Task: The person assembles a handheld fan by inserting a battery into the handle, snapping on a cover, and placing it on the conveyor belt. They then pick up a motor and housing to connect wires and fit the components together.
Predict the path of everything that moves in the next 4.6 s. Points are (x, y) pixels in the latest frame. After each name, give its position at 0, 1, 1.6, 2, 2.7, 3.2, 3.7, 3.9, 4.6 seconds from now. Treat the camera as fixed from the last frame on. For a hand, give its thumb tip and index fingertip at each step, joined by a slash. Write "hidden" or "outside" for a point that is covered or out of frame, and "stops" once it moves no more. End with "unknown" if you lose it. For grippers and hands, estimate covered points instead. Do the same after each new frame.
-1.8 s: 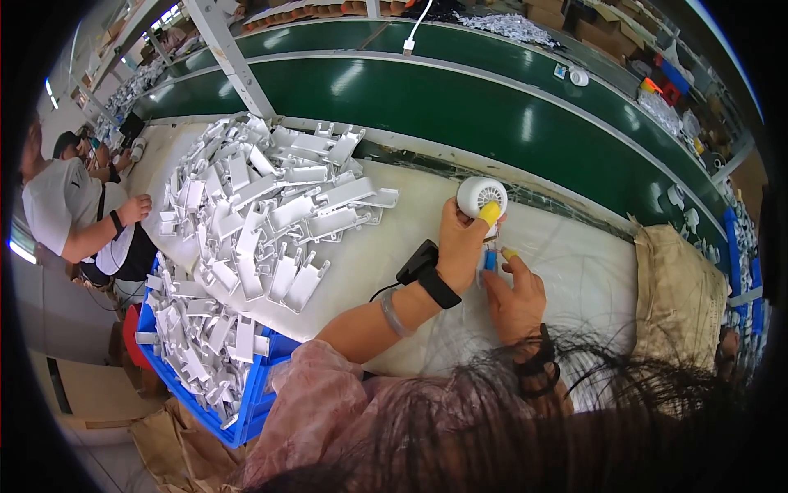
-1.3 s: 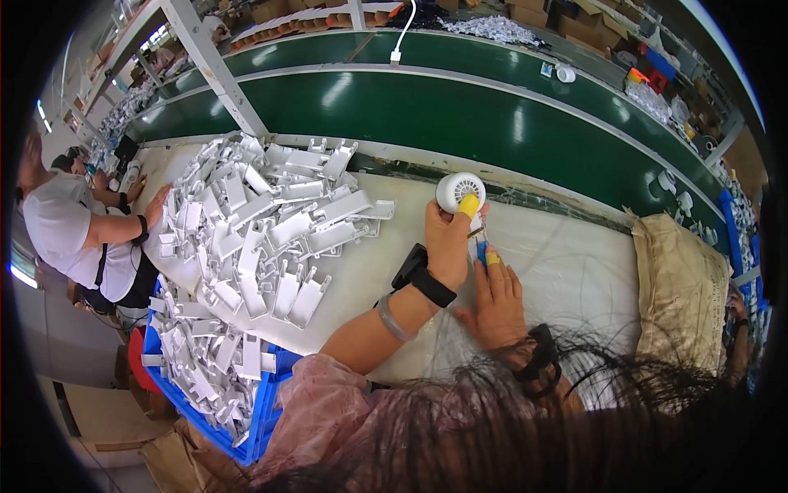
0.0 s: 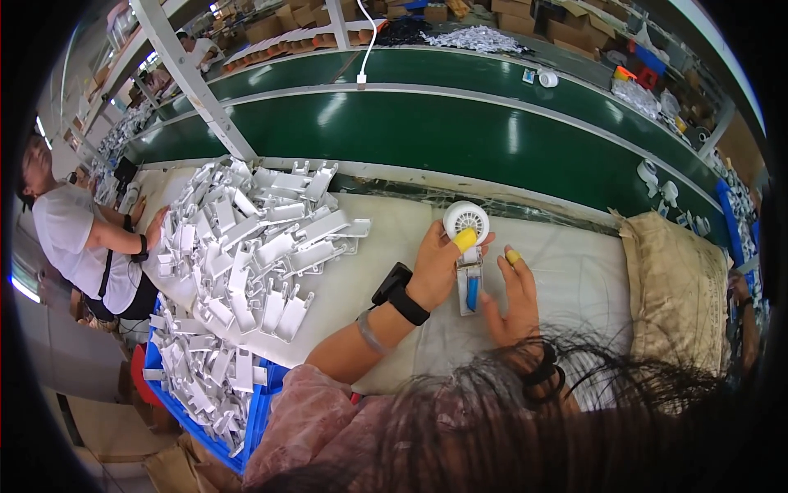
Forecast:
white handheld fan with blue battery: (468, 250) (470, 251) (499, 207) (480, 202) (464, 224) (458, 232) (461, 230) stops
white plastic handle cover: hidden hidden hidden (336, 223) (473, 237) (469, 259) (464, 275) (477, 267) (477, 262)
left hand: (467, 231)/(466, 216) (471, 233)/(472, 222) (488, 222)/(491, 208) (428, 250)/(434, 235) (454, 214)/(452, 199) (453, 225)/(449, 210) (468, 233)/(456, 208) (472, 241)/(457, 198) (465, 231)/(454, 192)
right hand: (492, 296)/(504, 259) (468, 312)/(494, 259) (387, 272)/(364, 236) (352, 233)/(347, 218) (467, 262)/(487, 232) (461, 278)/(484, 257) (460, 278)/(482, 258) (467, 277)/(486, 257) (477, 269)/(470, 266)

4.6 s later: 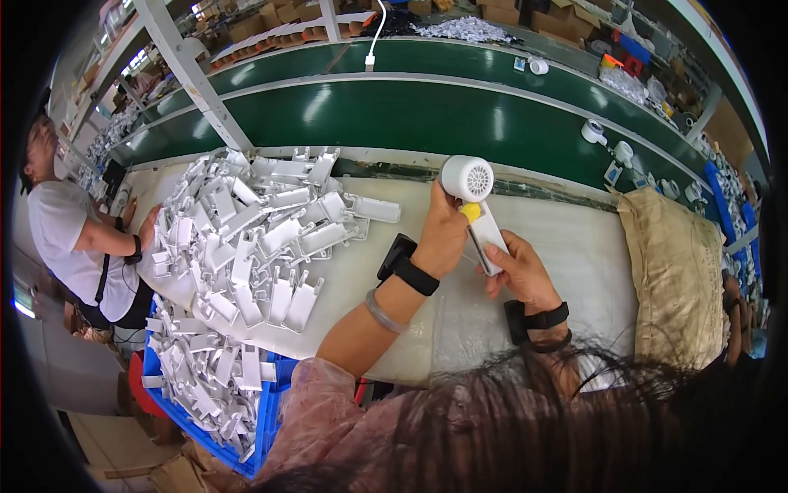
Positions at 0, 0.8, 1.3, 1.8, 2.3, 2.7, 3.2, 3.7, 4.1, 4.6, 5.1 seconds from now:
white handheld fan with blue battery: (475, 207) (484, 205) (488, 208) (490, 226) stops
white plastic handle cover: (488, 238) (482, 238) (485, 245) (479, 260) stops
left hand: (475, 208)/(462, 170) (479, 211)/(490, 204) (478, 220)/(491, 206) (483, 232)/(488, 214) (482, 229)/(489, 223) (480, 227)/(489, 225) (479, 229)/(486, 220) (482, 232)/(491, 220) (480, 231)/(488, 224) stops
right hand: (490, 244)/(480, 243) (499, 244)/(506, 233) (509, 228)/(508, 225) (504, 249)/(501, 239) (506, 250)/(497, 244) stops

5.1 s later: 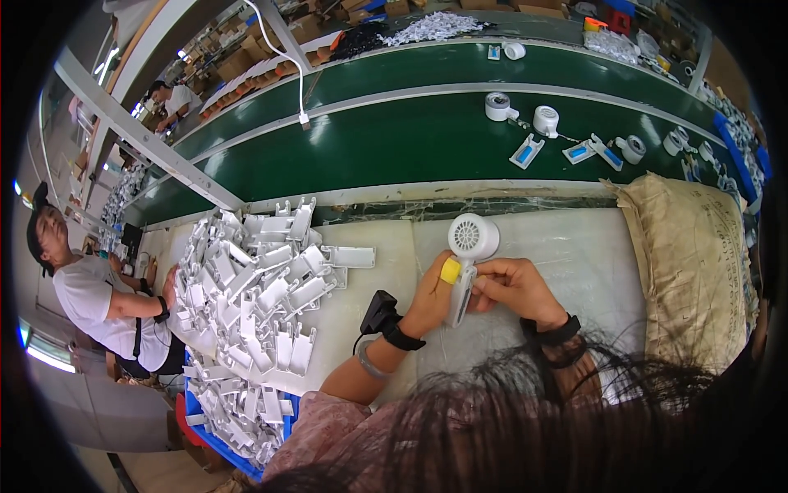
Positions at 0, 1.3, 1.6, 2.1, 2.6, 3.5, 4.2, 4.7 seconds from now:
white handheld fan with blue battery: (468, 261) (464, 259) (463, 260) (464, 261) (459, 259) (456, 256) (450, 254) (451, 247)
white plastic handle cover: (458, 298) (456, 297) (456, 298) (458, 299) (456, 297) (454, 293) (453, 292) (464, 272)
left hand: (453, 264)/(463, 254) (451, 262)/(459, 258) (450, 264)/(459, 261) (454, 267)/(463, 257) (450, 267)/(457, 258) (448, 264)/(451, 253) (441, 263)/(443, 247) (443, 261)/(449, 240)
right hand: (478, 283)/(469, 276) (477, 277)/(466, 273) (475, 281)/(464, 277) (475, 280)/(469, 277) (472, 280)/(465, 272) (474, 278)/(465, 268) (469, 282)/(464, 270) (461, 284)/(471, 258)

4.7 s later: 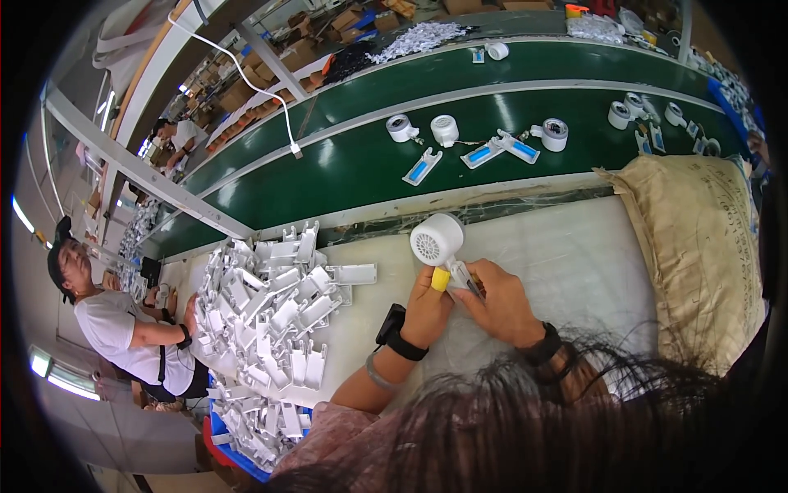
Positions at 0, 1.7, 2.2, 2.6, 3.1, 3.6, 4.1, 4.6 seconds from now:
white handheld fan with blue battery: (446, 256) (459, 263) (455, 260) (449, 260) (448, 262) (337, 192) (305, 168) (282, 195)
white plastic handle cover: (461, 280) (461, 301) (456, 300) (462, 294) (460, 283) (349, 220) (309, 214) (276, 210)
fan motor head with wired battery housing: (421, 168) (421, 168) (421, 168) (421, 168) (421, 168) (421, 168) (421, 168) (286, 169)
left hand: (440, 271)/(445, 250) (447, 273)/(459, 256) (444, 270)/(457, 256) (449, 273)/(454, 251) (449, 276)/(458, 254) (347, 193)/(349, 188) (324, 180)/(311, 176) (349, 184)/(341, 180)
right hand: (457, 292)/(466, 265) (475, 293)/(474, 282) (468, 299)/(465, 282) (462, 292)/(471, 274) (461, 293)/(469, 270) (475, 290)/(476, 281) (487, 295)/(485, 291) (483, 292)/(481, 285)

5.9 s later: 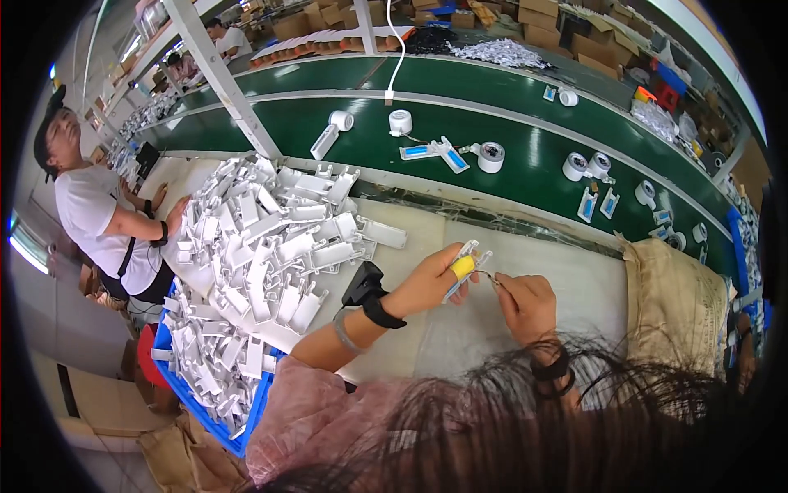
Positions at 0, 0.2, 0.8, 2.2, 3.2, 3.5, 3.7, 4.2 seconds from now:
fan motor head with wired battery housing: (467, 269) (461, 264) (457, 270) (455, 275) (463, 148) (444, 115) stops
fan motor head with wired battery housing: (419, 152) (419, 152) (419, 152) (419, 152) (372, 144) (372, 136) (359, 131) (426, 267)
left hand: (469, 266)/(478, 256) (464, 268)/(472, 259) (469, 287)/(476, 273) (472, 303)/(480, 281) (378, 144)/(371, 140) (376, 147)/(368, 141) (362, 142)/(355, 131) (422, 266)/(446, 252)
right hand: (501, 291)/(496, 282) (490, 303)/(486, 297) (491, 289)/(495, 282) (486, 301)/(490, 292) (490, 159)/(494, 152) (464, 224)/(465, 214) (468, 264)/(464, 256) (460, 266)/(455, 238)

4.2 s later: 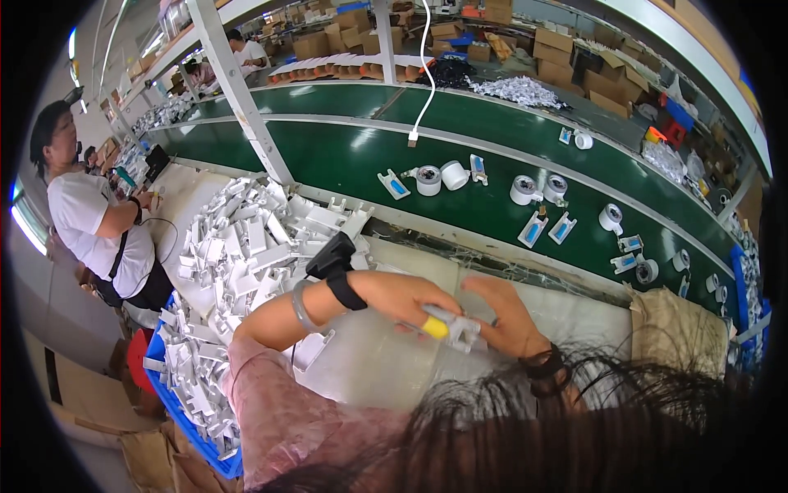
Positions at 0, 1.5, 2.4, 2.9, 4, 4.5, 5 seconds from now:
fan motor head with wired battery housing: (475, 170) (475, 170) (475, 170) (475, 170) (475, 170) (475, 170) (439, 131)
fan motor head with wired battery housing: (453, 328) (490, 318) (509, 330) (514, 330) (510, 320) (468, 190) (424, 154)
left hand: (441, 315)/(464, 301) (487, 325)/(494, 309) (508, 345)/(515, 321) (516, 345)/(522, 325) (514, 328)/(518, 325) (426, 172)/(416, 156) (404, 135)/(390, 111)
right hand: (476, 315)/(474, 287) (516, 332)/(519, 320) (521, 339)/(526, 334) (526, 340)/(532, 334) (527, 333)/(531, 328) (498, 194)/(498, 196) (534, 213)/(526, 187)

